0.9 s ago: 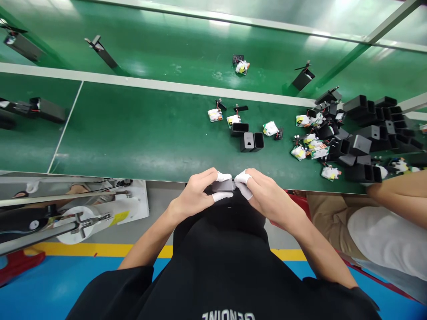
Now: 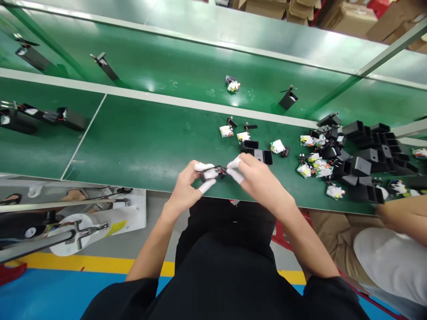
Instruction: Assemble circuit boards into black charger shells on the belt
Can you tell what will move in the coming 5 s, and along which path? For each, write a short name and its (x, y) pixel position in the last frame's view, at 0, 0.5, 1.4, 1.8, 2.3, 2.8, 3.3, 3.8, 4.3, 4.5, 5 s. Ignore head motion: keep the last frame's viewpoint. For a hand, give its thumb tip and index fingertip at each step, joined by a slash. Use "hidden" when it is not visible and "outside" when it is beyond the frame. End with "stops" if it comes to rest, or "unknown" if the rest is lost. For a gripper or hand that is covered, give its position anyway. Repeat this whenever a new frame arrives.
black charger shell with board inside: (212, 173) (166, 152) stops
white-coated circuit board with plug cap: (226, 131) (223, 131) (227, 163) (304, 175) (296, 175) (309, 180) (316, 185) (292, 192) (273, 187) (265, 185) (248, 197)
white-coated circuit board with plug cap: (233, 86) (233, 86) (207, 83) (212, 138) stops
black charger shell: (268, 157) (268, 157) (268, 157) (268, 157) (268, 157) (268, 157) (276, 160) (257, 180) (226, 184) (215, 179) (223, 190)
left hand: (214, 180)/(208, 170) (164, 158)/(140, 148) (215, 86)/(213, 80) (223, 141)/(218, 127) (289, 183)/(286, 171) (279, 171)/(277, 162) (281, 169)/(283, 155) (257, 195)/(263, 163) (243, 194)/(225, 175) (232, 181)/(221, 173) (233, 187)/(215, 182)
right hand: (237, 169)/(234, 175) (219, 130)/(225, 125) (225, 176)/(231, 161) (308, 182)/(300, 169) (286, 180)/(297, 168) (318, 177)/(298, 172) (327, 193)/(305, 174) (301, 202)/(282, 176) unknown

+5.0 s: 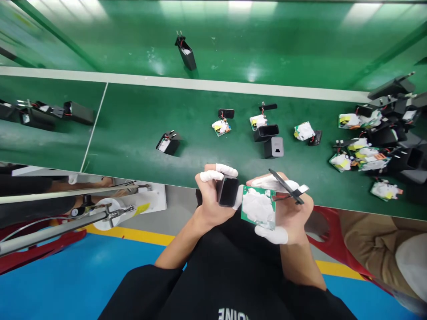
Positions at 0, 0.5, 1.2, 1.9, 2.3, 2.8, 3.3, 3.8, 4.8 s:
white-coated circuit board with plug cap: (258, 207) (246, 200) (242, 195) (239, 193) (241, 193) (241, 191) (239, 187) (239, 190) (248, 191)
black charger shell: (228, 191) (234, 193) (234, 190) (233, 190) (234, 190) (234, 189) (234, 185) (234, 188) (241, 189)
left hand: (241, 186)/(219, 181) (258, 200)/(228, 184) (260, 204)/(235, 181) (255, 199)/(233, 181) (254, 194)/(233, 181) (255, 196)/(234, 180) (260, 194)/(234, 178) (260, 201)/(235, 180) (260, 197)/(243, 179)
right hand: (249, 233)/(263, 187) (239, 218)/(254, 191) (239, 206)/(249, 188) (238, 205)/(250, 186) (239, 203)/(247, 187) (238, 201)/(248, 186) (235, 198)/(251, 182) (237, 207)/(240, 204) (243, 207)/(257, 182)

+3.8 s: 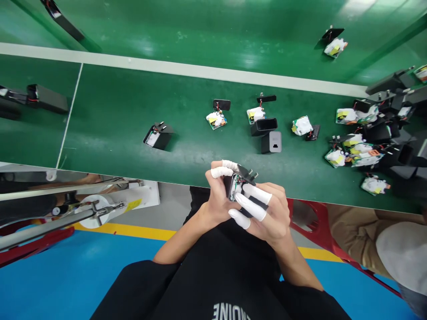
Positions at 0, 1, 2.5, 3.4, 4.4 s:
white-coated circuit board with plug cap: (236, 188) (245, 189) (245, 190) (240, 184) hidden
black charger shell: (230, 186) (237, 187) (238, 188) (239, 183) (251, 174)
left hand: (257, 200)/(231, 178) (256, 194)/(239, 176) (265, 209)/(240, 177) (266, 196)/(239, 171) (242, 189)/(235, 164)
right hand: (233, 205)/(236, 204) (239, 205)/(255, 180) (239, 204)/(251, 187) (244, 200)/(250, 191) (260, 183)/(253, 167)

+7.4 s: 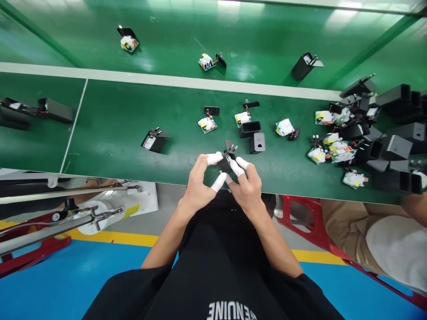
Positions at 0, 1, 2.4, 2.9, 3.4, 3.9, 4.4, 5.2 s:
black charger shell: (226, 165) (211, 169) hidden (210, 166) (210, 166) (210, 166) (212, 167) (215, 167)
left hand: (222, 174)/(221, 157) (217, 177)/(208, 169) (195, 165)/(197, 155) (197, 182)/(194, 170) (205, 190)/(205, 189) (197, 180)/(195, 178) (212, 175)/(212, 173) (211, 174)/(212, 176)
right hand: (226, 174)/(227, 166) (209, 163)/(220, 165) (210, 168)/(208, 167) (211, 178)/(210, 185) (222, 181)/(218, 191) (224, 174)/(217, 160) (216, 163)/(211, 160) (214, 163)/(213, 162)

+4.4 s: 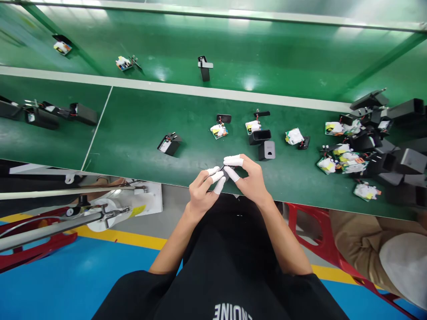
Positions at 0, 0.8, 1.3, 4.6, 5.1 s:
white-coated circuit board with plug cap: (123, 63) (123, 63) (123, 63) (147, 124) (147, 124)
left hand: (223, 180)/(223, 177) (222, 178)/(223, 181) (224, 180)/(225, 180) (159, 121)/(149, 118) (157, 121)/(147, 119)

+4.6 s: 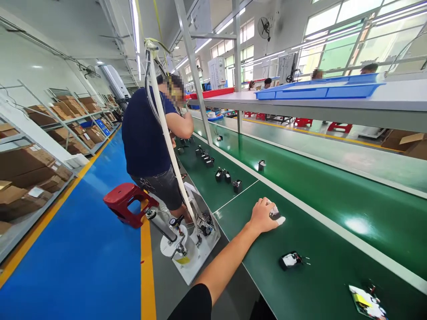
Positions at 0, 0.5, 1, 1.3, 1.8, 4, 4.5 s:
black charger shell: hidden hidden outside outside outside hidden (284, 232)
left hand: (283, 220)/(275, 211) (283, 219)/(275, 212) (320, 276)/(307, 248) outside outside unknown

